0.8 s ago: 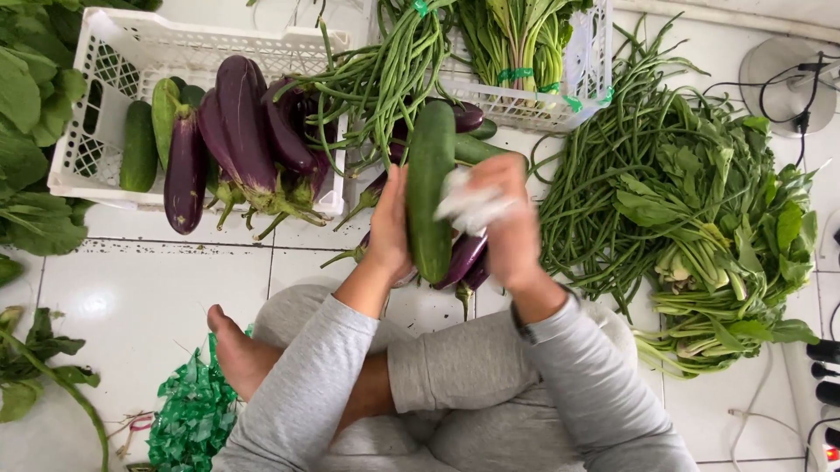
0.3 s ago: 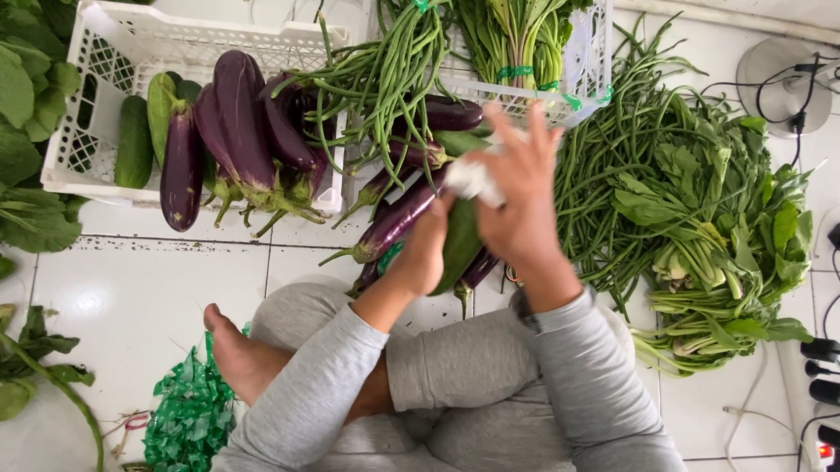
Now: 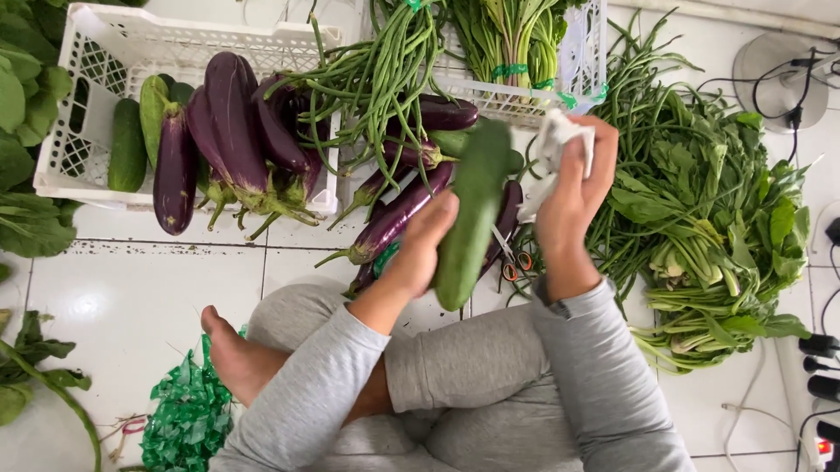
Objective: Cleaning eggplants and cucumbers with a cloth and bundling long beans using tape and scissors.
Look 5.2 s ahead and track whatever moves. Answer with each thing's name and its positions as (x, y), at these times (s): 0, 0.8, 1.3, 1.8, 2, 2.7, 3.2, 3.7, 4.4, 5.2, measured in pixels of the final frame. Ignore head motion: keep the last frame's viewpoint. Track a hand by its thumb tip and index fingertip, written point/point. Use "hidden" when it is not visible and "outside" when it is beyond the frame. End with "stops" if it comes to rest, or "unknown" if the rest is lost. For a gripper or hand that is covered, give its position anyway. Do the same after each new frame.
large green cucumber: (472, 214) (472, 234) (412, 179) (460, 263) (465, 230) (178, 218) (72, 168) (124, 136) (129, 149) (129, 149)
white cloth: (554, 155) (516, 153) (409, 281) (496, 185) (558, 158) (467, 197) (471, 195) (469, 199) (460, 208) (544, 208)
left hand: (451, 203)/(483, 195) (465, 208)/(478, 179) (370, 168)/(436, 164) (468, 226)/(475, 192) (491, 270)/(482, 199) (209, 229)/(142, 189) (94, 188)/(11, 143) (146, 148)/(125, 130) (202, 311)/(211, 296) (448, 242)/(444, 237)
right hand: (576, 139)/(564, 121) (523, 144)/(509, 107) (423, 291)/(403, 272) (507, 161)/(491, 149) (574, 163)/(540, 170) (471, 185)/(454, 198) (474, 172)/(459, 174) (471, 164)/(452, 195) (464, 200)/(449, 218) (581, 169)/(572, 173)

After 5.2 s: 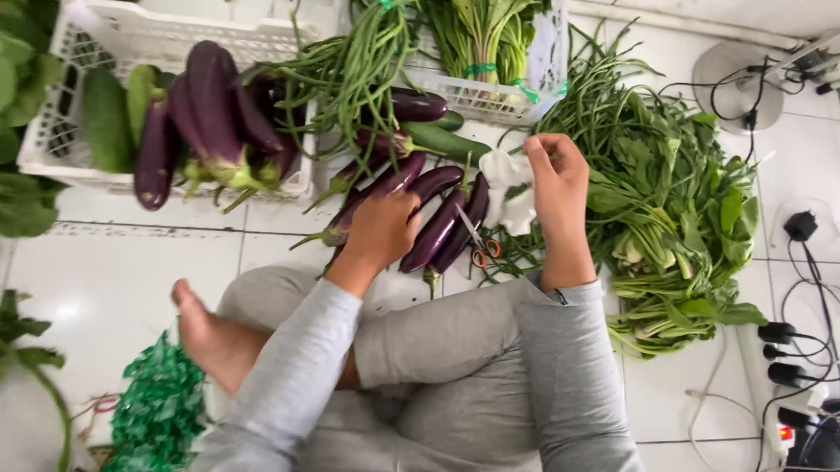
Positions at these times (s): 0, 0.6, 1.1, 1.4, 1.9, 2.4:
white cloth: (508, 186) (500, 149) stops
left hand: (417, 216)/(414, 212) (449, 256)/(435, 214) (463, 246)/(455, 222) (475, 247)/(472, 230) (472, 251)/(472, 236) (475, 253)/(477, 238)
right hand: (533, 143)/(525, 147) (479, 172)/(488, 178) (491, 170)/(492, 173) (567, 163)/(569, 175) (520, 173)/(561, 173) (541, 161)/(561, 171)

